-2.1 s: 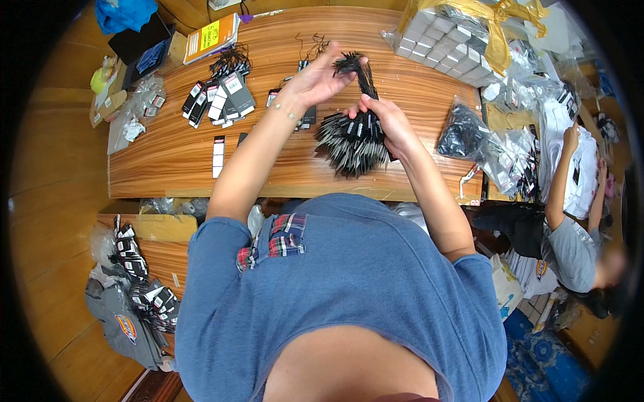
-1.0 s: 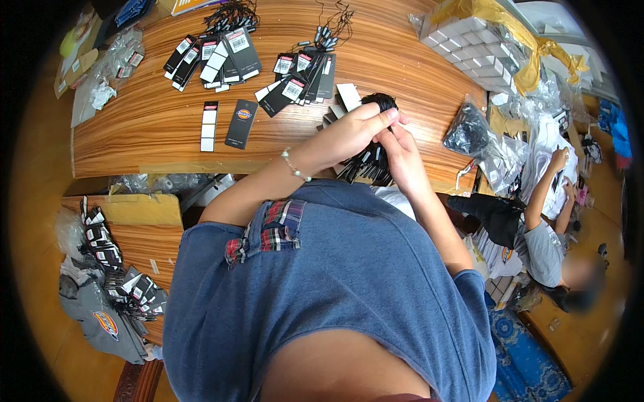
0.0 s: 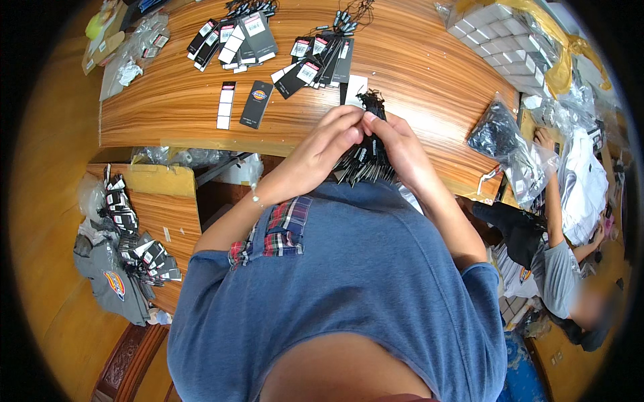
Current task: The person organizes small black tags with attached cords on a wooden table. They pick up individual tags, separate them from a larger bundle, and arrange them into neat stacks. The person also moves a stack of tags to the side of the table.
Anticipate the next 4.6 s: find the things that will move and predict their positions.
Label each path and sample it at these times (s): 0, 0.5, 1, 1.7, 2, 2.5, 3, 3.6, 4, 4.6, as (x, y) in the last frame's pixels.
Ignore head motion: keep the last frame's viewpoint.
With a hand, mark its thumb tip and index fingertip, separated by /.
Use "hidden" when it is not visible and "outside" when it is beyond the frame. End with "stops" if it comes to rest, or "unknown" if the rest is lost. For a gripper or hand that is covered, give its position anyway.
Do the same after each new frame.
large bundle of black tags with cords: (365, 151) (362, 153) (366, 156) (357, 145) (300, 146) (208, 203) (193, 206) (154, 179) (130, 162) (132, 133)
left hand: (355, 130)/(361, 122) (369, 107)/(382, 122) (361, 118)/(376, 114) (334, 137)/(347, 125) (173, 194)/(226, 125) (105, 282)/(113, 249) (90, 257)/(123, 234) (87, 143)/(107, 152) (86, 136)/(104, 143) (99, 106)/(111, 111)
right hand: (369, 113)/(366, 134) (362, 124)/(354, 140) (347, 137)/(343, 138) (335, 172)/(328, 144) (397, 153)/(381, 115) (295, 151)/(265, 134) (276, 123)/(239, 93) (96, 153)/(95, 165) (101, 113)/(107, 103) (111, 90)/(115, 88)

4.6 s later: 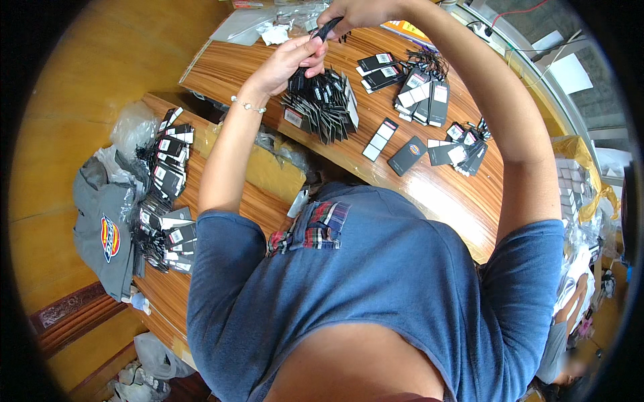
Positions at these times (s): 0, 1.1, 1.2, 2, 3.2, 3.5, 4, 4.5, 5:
large bundle of black tags with cords: (320, 97) (305, 86) (306, 86) (318, 78) (314, 83) (314, 88) (312, 88) (286, 65) (264, 53)
left hand: (320, 37)/(321, 56) (294, 41)/(299, 55) (294, 43)/(299, 55) (309, 39)/(315, 51) (288, 39)/(296, 50) (284, 44)/(289, 59) (285, 43)/(292, 56) (250, 11)/(256, 21) (224, 2)/(233, 12)
right hand: (335, 38)/(329, 39) (342, 70)/(341, 70) (341, 71)/(340, 70) (324, 42)/(328, 42) (346, 55)/(345, 57) (349, 74)/(348, 73) (343, 66)/(343, 66) (350, 65)/(352, 64) (353, 67)/(354, 66)

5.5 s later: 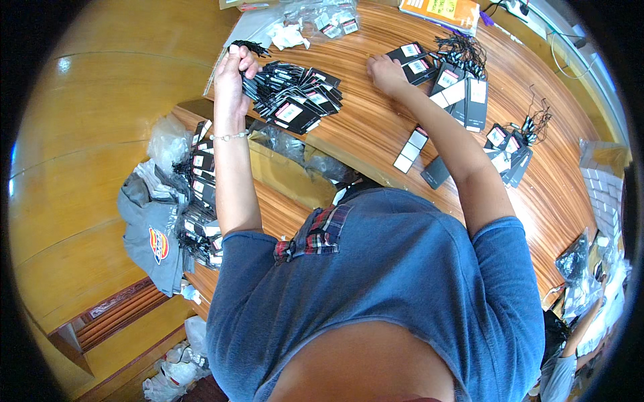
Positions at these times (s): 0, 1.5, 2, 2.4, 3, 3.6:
large bundle of black tags with cords: (289, 93) (325, 115) (327, 107) (332, 103) (313, 96) (317, 90)
left hand: (234, 45)/(245, 55) (304, 48)/(317, 58) (306, 42)/(319, 54) (309, 38)/(325, 49) (303, 55)/(309, 64) (305, 45)/(317, 55)
right hand: (375, 73)/(372, 67) (323, 44)/(326, 45) (327, 47)/(331, 47) (337, 61)/(331, 69) (319, 67)/(317, 57) (318, 68)/(316, 56)

